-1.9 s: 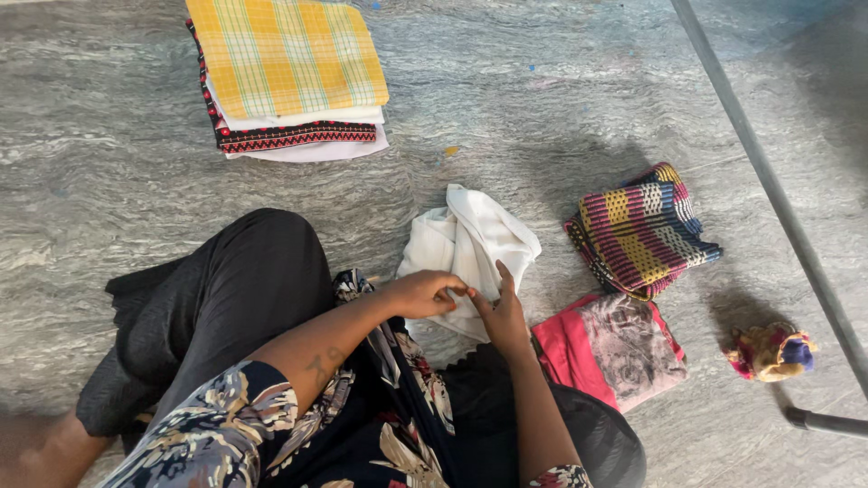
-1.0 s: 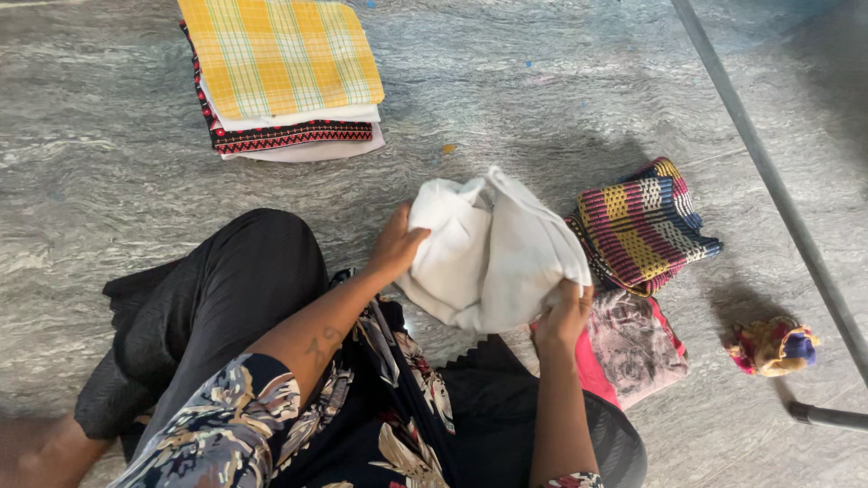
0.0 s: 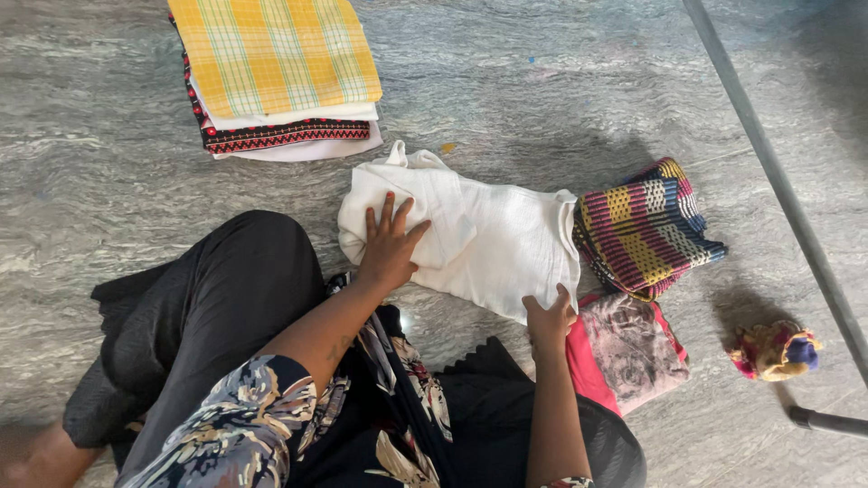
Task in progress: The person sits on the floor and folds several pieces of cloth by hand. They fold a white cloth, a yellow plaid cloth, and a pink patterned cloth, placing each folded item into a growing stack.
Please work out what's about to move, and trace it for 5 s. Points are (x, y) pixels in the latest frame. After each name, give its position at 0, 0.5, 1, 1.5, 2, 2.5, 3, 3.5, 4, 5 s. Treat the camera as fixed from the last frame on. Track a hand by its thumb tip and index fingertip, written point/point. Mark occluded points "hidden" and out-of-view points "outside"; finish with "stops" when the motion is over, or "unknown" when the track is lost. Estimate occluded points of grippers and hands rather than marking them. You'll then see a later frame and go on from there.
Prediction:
white garment: (468, 237) (466, 234) (426, 222) (459, 250) (455, 248) (464, 256) (454, 234) (421, 227) (426, 234) (449, 237)
left hand: (414, 267)/(428, 225) (388, 182)/(388, 173) (283, 140)/(272, 121) (381, 171)/(396, 170) (361, 179)/(348, 150) (444, 249)/(459, 229) (463, 279)/(460, 252) (454, 289)/(452, 225) (459, 286)/(462, 250) (454, 246)/(450, 216)
right hand: (524, 300)/(563, 287) (524, 307)/(564, 291) (500, 330)/(526, 314) (506, 302)/(544, 291) (511, 308)/(554, 296) (515, 302)/(552, 293) (508, 290)/(515, 278) (450, 312)/(460, 310) (483, 280)/(491, 268) (522, 284)/(541, 257)

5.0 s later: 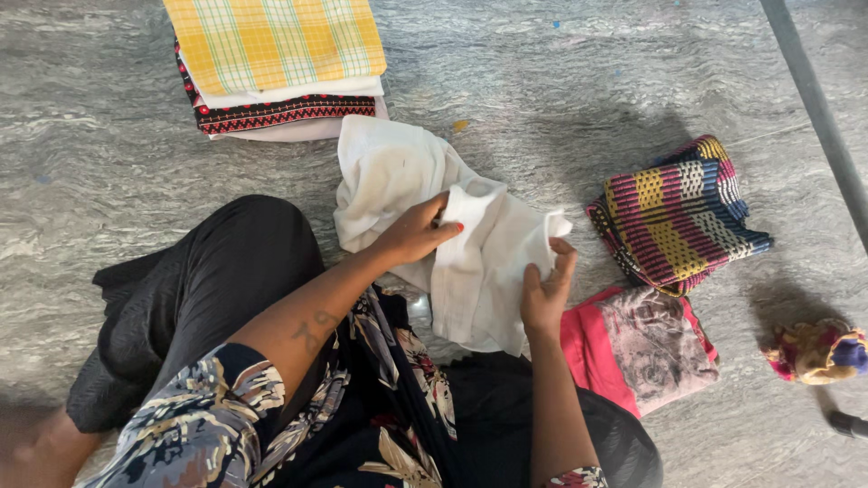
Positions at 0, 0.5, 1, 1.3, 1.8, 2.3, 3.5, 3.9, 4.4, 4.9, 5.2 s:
white garment: (454, 217) (433, 207) (433, 210) (433, 210) (432, 209) (431, 209) (430, 210) (456, 226) (417, 223) (468, 272) (499, 247)
left hand: (459, 227)/(457, 194) (478, 253)/(483, 236) (479, 264)/(482, 253) (479, 254)/(485, 249) (476, 251)/(493, 230) (463, 264)/(496, 222) (475, 273)/(491, 234) (453, 250)/(453, 194) (470, 298)/(502, 265) (361, 150)/(371, 134) (321, 78)/(328, 59)
right hand: (532, 269)/(554, 241) (489, 272)/(512, 240) (483, 273)/(496, 249) (491, 268)/(497, 249) (498, 278)/(506, 243) (487, 278)/(495, 240) (475, 281)/(488, 250) (538, 270)/(537, 254) (475, 298)/(479, 273) (638, 339)/(621, 317) (794, 381)/(771, 363)

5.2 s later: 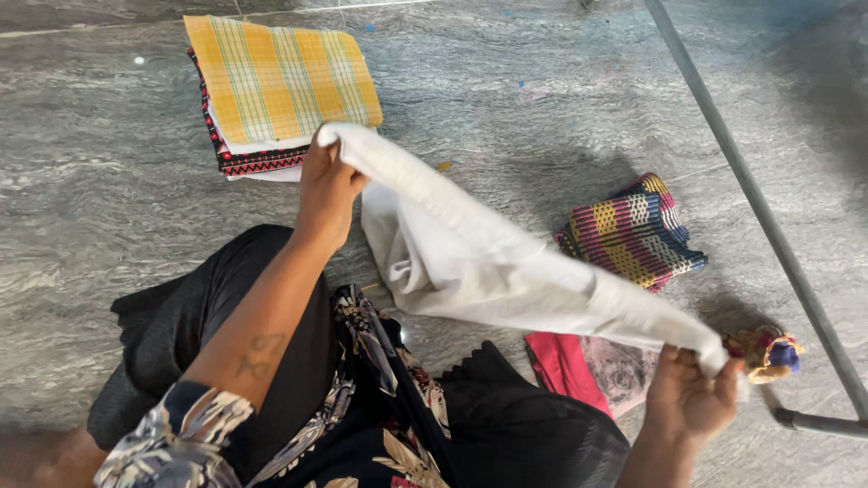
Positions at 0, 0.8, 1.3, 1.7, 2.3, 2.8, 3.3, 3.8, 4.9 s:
white garment: (495, 264) (509, 263) (494, 239) (496, 239) (486, 301) (461, 325) (473, 332) (561, 204) (467, 243)
left hand: (351, 129)/(356, 114) (449, 287)/(464, 276) (471, 327)/(481, 306) (474, 346)/(489, 316) (439, 257)/(451, 251) (481, 323)/(523, 314) (499, 295)/(504, 288) (443, 142)/(448, 125) (390, 245)/(369, 221)
right hand: (743, 369)/(723, 355) (589, 321)/(597, 312) (485, 343)/(490, 318) (485, 350)/(488, 327) (540, 487)/(519, 487) outside (572, 463)/(551, 465) (731, 396)/(721, 385) (608, 373)/(613, 368)

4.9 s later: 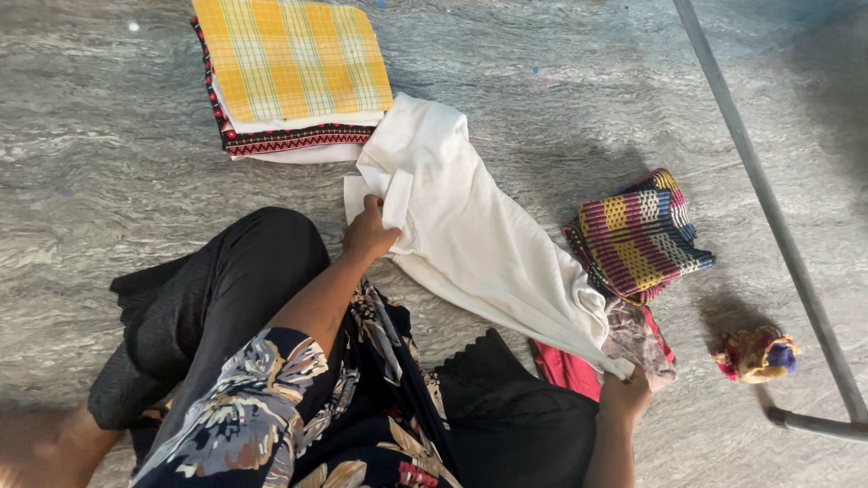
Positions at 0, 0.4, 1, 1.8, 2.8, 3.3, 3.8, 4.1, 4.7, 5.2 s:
white garment: (475, 230) (474, 230) (478, 215) (511, 212) (486, 241) (490, 246) (515, 274) (510, 273) (492, 250) (495, 254)
left hand: (396, 229)/(375, 203) (381, 233)/(331, 193) (367, 134)/(379, 119) (347, 158)/(353, 147) (412, 183)/(356, 162) (409, 184)/(406, 153) (446, 281)/(476, 268) (457, 309)/(486, 247) (455, 302)/(465, 260) (501, 256)/(480, 224)
right hand: (610, 367)/(615, 362) (606, 367)/(614, 361) (711, 403)/(724, 404) (657, 381)/(673, 377) (616, 371)/(618, 360) (612, 366)/(614, 355) (600, 367)/(607, 355) (596, 339)/(612, 325) (469, 296)/(491, 259) (520, 252)/(513, 253)

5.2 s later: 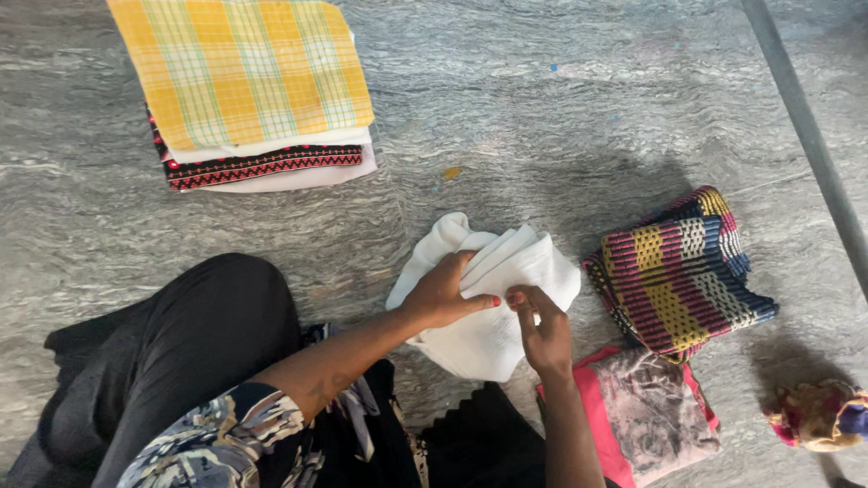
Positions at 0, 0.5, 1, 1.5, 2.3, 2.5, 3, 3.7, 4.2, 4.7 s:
white garment: (488, 296) (470, 274) (461, 283) (442, 268) (478, 292) (476, 293) (487, 283) (481, 279) (474, 273) (462, 231)
left hand: (493, 301)/(475, 257) (470, 278)/(470, 268) (472, 249)/(466, 244) (400, 221)/(400, 222) (462, 275)/(442, 215) (448, 266)/(421, 214) (489, 343)/(492, 265) (495, 359)/(514, 292) (473, 317)/(498, 284) (439, 232)/(450, 207)
right hand: (517, 296)/(510, 294) (546, 275)/(555, 263) (505, 292)/(528, 271) (482, 309)/(515, 266) (535, 276)/(556, 265) (519, 283)/(552, 258) (530, 282)/(551, 264) (537, 275)/(553, 255) (522, 279)/(522, 270) (553, 264)/(546, 260)

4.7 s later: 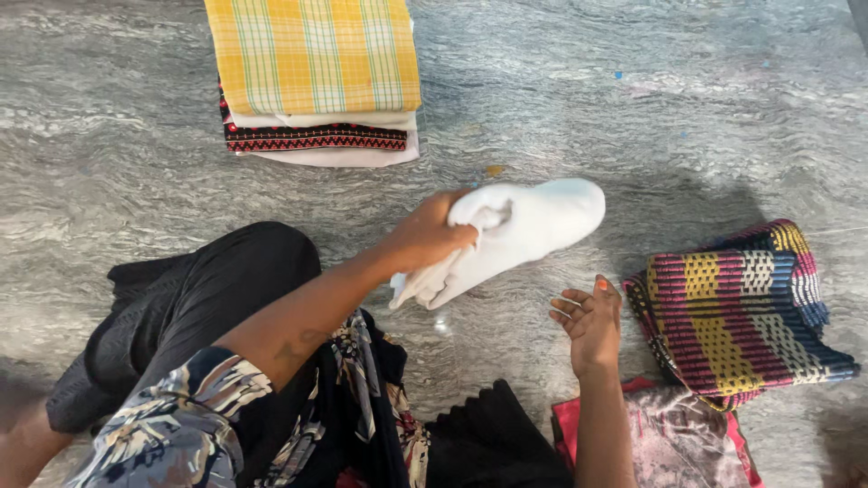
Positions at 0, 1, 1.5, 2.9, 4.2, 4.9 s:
white garment: (499, 237) (329, 49) (331, 68) (278, 69) stops
pink patterned cloth: (667, 436) (667, 436) (667, 436) (565, 298) (501, 271) (531, 287)
left hand: (473, 235)/(489, 210) (302, 5)/outside (380, 129)/(383, 60) (421, 357)/(461, 260) (423, 354)/(452, 271) (542, 324)/(519, 261)
right hand: (602, 284)/(595, 279) (584, 285)/(581, 281) (559, 297)/(576, 285) (625, 356)/(646, 303) (531, 309)/(572, 278) (566, 313)/(564, 284)

